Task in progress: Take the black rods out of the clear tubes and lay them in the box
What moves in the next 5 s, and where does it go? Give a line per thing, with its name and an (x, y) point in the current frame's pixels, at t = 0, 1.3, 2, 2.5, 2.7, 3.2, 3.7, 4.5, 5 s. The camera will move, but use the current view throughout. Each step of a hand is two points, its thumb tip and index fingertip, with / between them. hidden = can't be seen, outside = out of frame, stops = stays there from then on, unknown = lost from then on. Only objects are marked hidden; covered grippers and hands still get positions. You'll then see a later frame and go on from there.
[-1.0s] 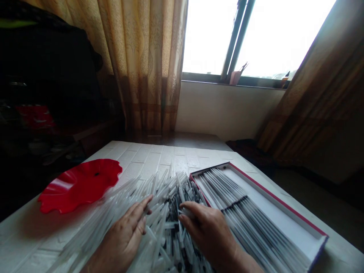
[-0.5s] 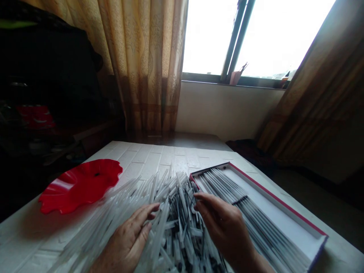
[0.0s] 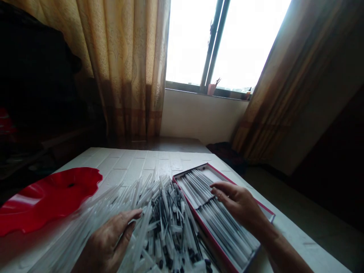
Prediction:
clear plastic tube: hidden (150, 216) (150, 215) (148, 205) (148, 201) (149, 198) (158, 185) (161, 198) (161, 223)
thin black rod: hidden (152, 215) (152, 214) (150, 204) (150, 200) (150, 197) (159, 184) (163, 198) (163, 222)
left hand: (134, 229)/(139, 214) (137, 237)/(142, 216) (137, 223)/(138, 220) (136, 213)/(136, 210) (136, 208)/(137, 204) (139, 203)/(139, 201) (148, 188)/(147, 189) (149, 203)/(149, 202) (150, 228)/(152, 223)
right hand: (213, 190)/(208, 190) (161, 204)/(166, 193) (170, 203)/(170, 210) (168, 197)/(167, 200) (167, 194)/(166, 197) (166, 191)/(167, 193) (172, 180)/(172, 181) (178, 191)/(176, 195) (183, 212)/(191, 231)

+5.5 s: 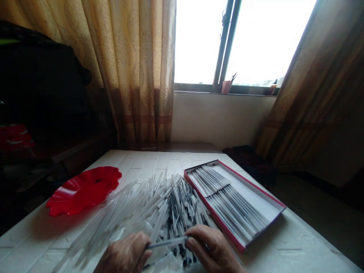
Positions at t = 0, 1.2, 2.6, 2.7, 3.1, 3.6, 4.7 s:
clear plastic tube: (164, 243) (163, 238) (161, 239) (162, 237) (162, 238) (156, 240) (154, 231)
thin black rod: (166, 243) (165, 238) (163, 237) (164, 237) (165, 238) (158, 238) (186, 217)
left hand: (149, 249)/(148, 254) (146, 244)/(151, 238) unknown
right hand: (188, 240)/(184, 245) (187, 239)/(182, 234) (186, 237)/(183, 240) (186, 238)/(183, 244) (188, 238)/(184, 244) (190, 234)/(186, 238) (211, 204)/(210, 208)

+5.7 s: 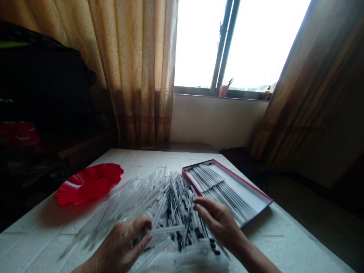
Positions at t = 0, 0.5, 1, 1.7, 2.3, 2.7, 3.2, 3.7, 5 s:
clear plastic tube: (161, 231) (158, 231) (165, 244) (171, 259) (151, 243) hidden hidden hidden hidden
left hand: (147, 236)/(149, 233) (148, 239)/(155, 228) (160, 257)/(158, 258) (163, 263)/outside (147, 240)/(147, 244) (139, 257)/(144, 253) (142, 248)/(143, 247) (142, 257)/(143, 254) outside
right hand: (195, 209)/(190, 205) (181, 239)/(178, 242) (176, 244)/(173, 241) (178, 262)/(189, 268) (198, 228)/(195, 230) (204, 211)/(201, 216) (227, 193)/(225, 194) (228, 207)/(226, 207) (202, 209)/(202, 213)

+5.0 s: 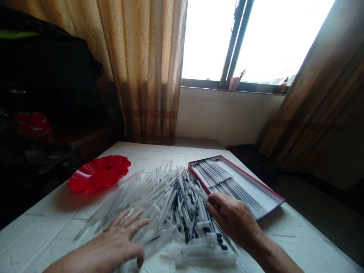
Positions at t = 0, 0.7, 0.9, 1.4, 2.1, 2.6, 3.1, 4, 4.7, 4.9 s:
clear plastic tube: hidden hidden hidden hidden (180, 233) (156, 240) (164, 253) (164, 242) (169, 230) (170, 229)
thin black rod: hidden hidden hidden hidden (178, 231) (157, 238) (166, 252) (167, 241) (171, 229) (172, 229)
left hand: outside/(143, 270) outside outside/(129, 268) (136, 250)/(141, 245) (157, 230)/(163, 221) (161, 239)/(163, 253) (170, 261)/(168, 257) (161, 250)/(161, 247) (156, 234)/(158, 237) (159, 231)/(158, 239)
right hand: (210, 203)/(209, 207) (210, 204)/(209, 207) (210, 203)/(209, 207) (209, 204)/(208, 207) (194, 240)/(192, 245) (178, 255)/(182, 259) (182, 245)/(179, 253) (189, 236)/(186, 239) (194, 226)/(190, 229) (195, 225)/(191, 228)

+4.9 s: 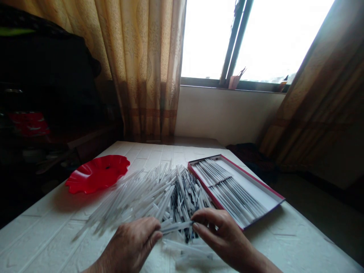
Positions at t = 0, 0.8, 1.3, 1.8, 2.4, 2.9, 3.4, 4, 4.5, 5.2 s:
clear plastic tube: (170, 229) (172, 222) (172, 220) (170, 218) (171, 222) (161, 213) (162, 221) (163, 230) (157, 234) (179, 252)
thin black rod: (172, 228) (175, 221) (175, 220) (173, 218) (173, 222) (213, 186) (194, 221) hidden hidden hidden
left hand: (158, 231)/(158, 239) (155, 225)/(160, 223) (156, 227)/(161, 224) (155, 221)/(156, 230) (155, 225)/(156, 234) (152, 219)/(153, 218) (155, 219)/(150, 219) (155, 229)/(150, 228) (160, 235)/(161, 250) (171, 259)/(164, 266)
right hand: (195, 224)/(191, 227) (200, 217)/(196, 221) (200, 216)/(196, 221) (206, 218)/(202, 219) (197, 219)/(193, 224) (229, 183)/(230, 184) (205, 207)/(199, 209) (193, 233)/(189, 229) (180, 253)/(183, 257) (189, 260)/(195, 264)

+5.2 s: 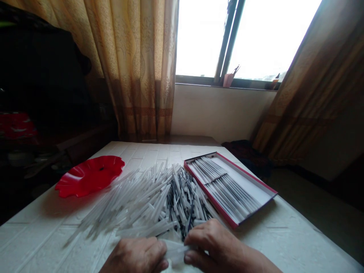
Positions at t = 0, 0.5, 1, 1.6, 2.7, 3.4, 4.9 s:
left hand: (166, 260)/(159, 267) (149, 217)/(144, 235) (141, 210)/(141, 207) (143, 213)/(144, 210) (148, 235)/(142, 236) (136, 212)/(140, 210) (162, 247)/(159, 249)
right hand: (185, 259)/(191, 262) (209, 209)/(203, 212) (201, 226)/(200, 228) (228, 182)/(223, 183) (236, 191)/(237, 198) (228, 189)/(229, 193) (183, 233)/(175, 225)

